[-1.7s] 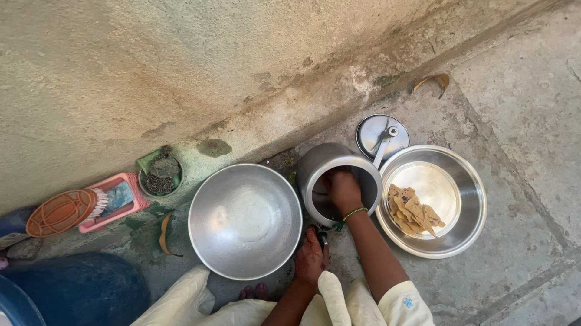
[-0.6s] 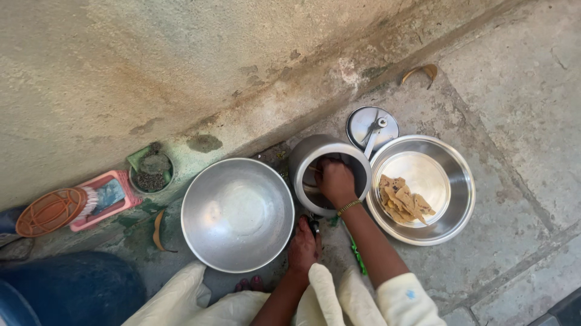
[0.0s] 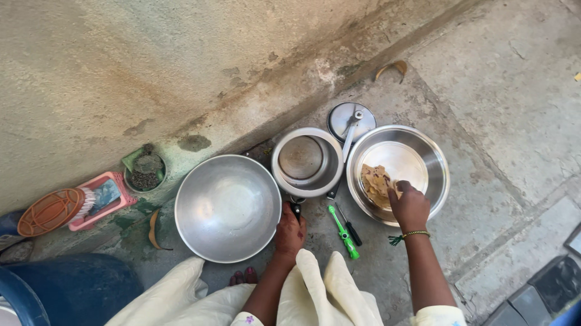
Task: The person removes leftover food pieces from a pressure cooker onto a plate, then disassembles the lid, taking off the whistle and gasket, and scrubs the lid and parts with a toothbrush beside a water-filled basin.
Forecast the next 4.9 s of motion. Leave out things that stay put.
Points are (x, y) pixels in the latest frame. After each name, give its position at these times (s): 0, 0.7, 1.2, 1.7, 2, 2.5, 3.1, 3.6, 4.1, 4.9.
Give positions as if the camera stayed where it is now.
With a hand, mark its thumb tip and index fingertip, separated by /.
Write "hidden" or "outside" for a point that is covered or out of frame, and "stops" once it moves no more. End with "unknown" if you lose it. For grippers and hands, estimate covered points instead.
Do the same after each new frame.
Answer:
steel pressure cooker with black handle: (307, 163) (298, 169) (290, 167) (288, 163) (287, 165) (283, 164) stops
deep steel plate: (398, 175) (396, 179) (438, 181) (467, 186) (467, 187) (473, 192) stops
pressure cooker lid with long handle: (351, 123) (351, 123) (351, 123) (351, 123) (351, 123) (351, 123) (351, 123) (353, 127) (395, 136) (292, 175)
small metal cooker whistle: (359, 115) (359, 115) (359, 115) (359, 115) (359, 115) (359, 115) (359, 115) (359, 115) (413, 131) (297, 177)
leftover flatbread pieces: (381, 187) (385, 190) (422, 189) (448, 190) (447, 191) (453, 194) stops
left hand: (301, 216)/(289, 202) (297, 213)/(286, 203) (296, 214)/(284, 201) (297, 213)/(286, 200) (298, 212)/(288, 202) (301, 213)/(285, 196) (306, 214)/(288, 204) (285, 201)/(274, 193) (282, 197)/(273, 184) (246, 187)/(255, 179)
right hand: (391, 190)/(398, 187) (400, 216)/(399, 215) (431, 215)/(430, 210) (451, 213)/(449, 204) (452, 211)/(443, 205) (377, 216)/(380, 211) (336, 178)/(352, 176) (343, 172)/(352, 171) (387, 204)/(392, 202) (340, 247)/(350, 236)

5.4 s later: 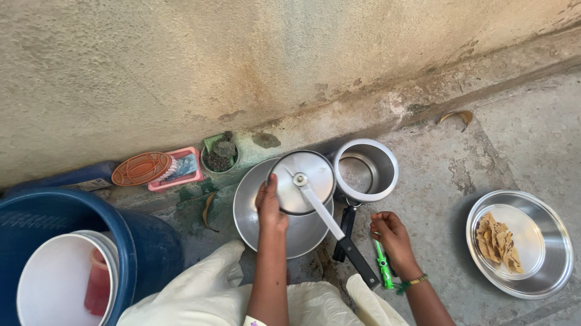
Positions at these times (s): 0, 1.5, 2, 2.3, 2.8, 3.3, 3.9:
steel pressure cooker with black handle: (364, 171) (416, 167) (423, 162) stops
pressure cooker lid with long handle: (301, 183) (350, 183) (365, 177) (373, 184) (378, 194) (379, 203) (384, 200)
small metal cooker whistle: (300, 179) (361, 188) (384, 190) (396, 198) (398, 205) (398, 210) (398, 214)
black rubber gasket ring: (301, 183) (341, 189) (352, 180) (361, 188) (368, 198) (371, 208) (374, 206)
left hand: (273, 176)/(276, 176) (322, 180)/(323, 180) (341, 181)/(340, 180) (347, 187)/(347, 186) (353, 192)/(353, 191) (357, 198)/(356, 199) (360, 198)/(354, 189)
right hand: (376, 217)/(373, 217) (403, 222)/(404, 223) (372, 216)/(402, 191) (369, 206)/(387, 187) (379, 210)/(387, 200) (379, 217)/(386, 210) (378, 220)/(385, 213)

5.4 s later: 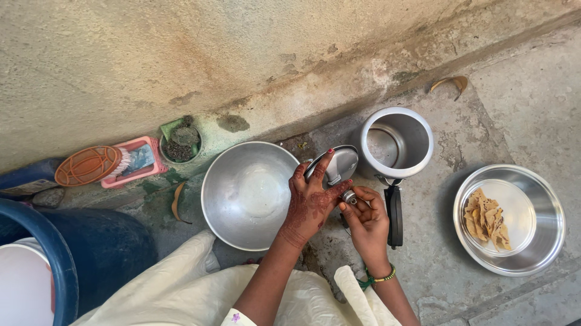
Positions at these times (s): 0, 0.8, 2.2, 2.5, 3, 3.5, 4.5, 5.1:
pressure cooker lid with long handle: (333, 167) (336, 169) (337, 171) (336, 171) (337, 173) (333, 176) (340, 180) (343, 184)
small metal cooker whistle: (350, 197) (351, 200) (351, 203) (349, 204) (353, 207) (353, 209) (359, 209) (362, 213)
black rubber gasket ring: (332, 164) (335, 166) (336, 168) (335, 168) (336, 170) (332, 174) (339, 178) (342, 182)
left hand: (339, 195)/(351, 185) (336, 197)/(348, 189) (340, 202)/(351, 190) (337, 202)/(347, 191) (338, 203)/(349, 192) (347, 206)/(352, 191) (341, 198)/(333, 163) (342, 200)/(336, 172)
right hand: (344, 207)/(353, 190) (344, 206)/(357, 196) (344, 207)/(357, 197) (341, 209)/(354, 197) (344, 211)/(358, 199) stops

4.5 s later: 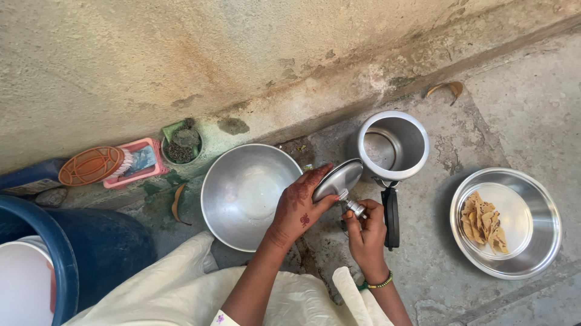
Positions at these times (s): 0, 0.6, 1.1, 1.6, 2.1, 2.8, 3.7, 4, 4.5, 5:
pressure cooker lid with long handle: (338, 180) (340, 185) (347, 188) (350, 188) (345, 186) (330, 179) (329, 185) stops
small metal cooker whistle: (357, 209) (359, 213) (364, 219) (367, 218) (361, 217) (343, 208) (328, 216) stops
black rubber gasket ring: (337, 178) (339, 183) (346, 186) (349, 186) (344, 184) (329, 177) stops
left hand: (338, 198)/(331, 163) (339, 201)/(334, 173) (344, 203)/(341, 177) (348, 204)/(344, 179) (342, 201)/(336, 175) (326, 193)/(317, 173) (321, 203)/(317, 171) (320, 202)/(315, 170) stops
right hand: (351, 212)/(359, 203) (346, 210)/(356, 202) (352, 215)/(363, 207) (355, 217)/(359, 212) (349, 214)/(361, 207) (333, 207)/(345, 203) (323, 223)/(327, 209) stops

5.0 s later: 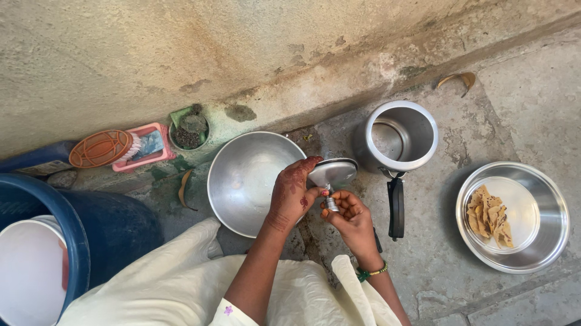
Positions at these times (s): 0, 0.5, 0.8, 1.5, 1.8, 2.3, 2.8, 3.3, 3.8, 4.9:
pressure cooker lid with long handle: (333, 172) (340, 176) (328, 170) (327, 172) (315, 174) (327, 175) (332, 174) (334, 171) (342, 178) (350, 194)
small metal cooker whistle: (331, 205) (340, 210) (357, 236) (380, 205) (392, 207) (380, 201) stops
black rubber gasket ring: (333, 168) (340, 171) (328, 166) (326, 170) (314, 173) (326, 174) (331, 173) (333, 169) (340, 175) (350, 191)
left hand: (326, 190)/(320, 159) (333, 192)/(330, 162) (326, 181)/(322, 150) (321, 188)/(320, 155) (308, 182)/(309, 152) (320, 188)/(321, 154) (324, 189)/(327, 155) (327, 189)/(330, 157) (333, 196)/(344, 165) (338, 208)/(349, 188)
right hand: (328, 213)/(331, 197) (336, 217)/(339, 201) (352, 234)/(357, 218) (370, 209)/(382, 199) (383, 211)/(395, 204) (372, 206)/(382, 197) (372, 206)/(383, 197) (365, 203)/(377, 192) (337, 200)/(356, 167) (347, 207)/(370, 188)

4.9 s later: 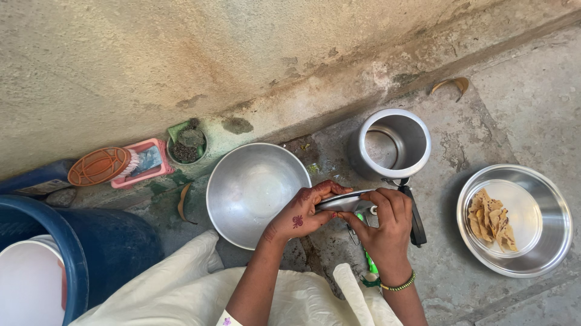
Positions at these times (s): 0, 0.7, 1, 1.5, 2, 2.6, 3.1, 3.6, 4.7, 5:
pressure cooker lid with long handle: (347, 201) (347, 200) (345, 200) (343, 203) (343, 201) (343, 203) (350, 198) (355, 200) (337, 177) (330, 178)
black rubber gasket ring: (347, 198) (347, 197) (345, 198) (343, 200) (343, 199) (343, 201) (349, 202) (354, 201) (339, 210) (341, 212)
left hand: (336, 215)/(346, 196) (332, 216)/(344, 193) (330, 216)/(341, 195) (331, 215)/(341, 195) (328, 214)/(342, 193) (329, 216)/(344, 196) (336, 215)/(346, 193) (346, 215)/(356, 189) (319, 179)/(327, 168) (316, 176)/(323, 165)
right hand: (345, 215)/(366, 195) (340, 213)/(357, 193) (340, 213)/(356, 196) (339, 215)/(358, 199) (341, 214)/(361, 198) (342, 215)/(364, 197) (344, 213)/(365, 203) (378, 209)/(384, 205) (370, 222)/(372, 215) (377, 221)/(380, 215)

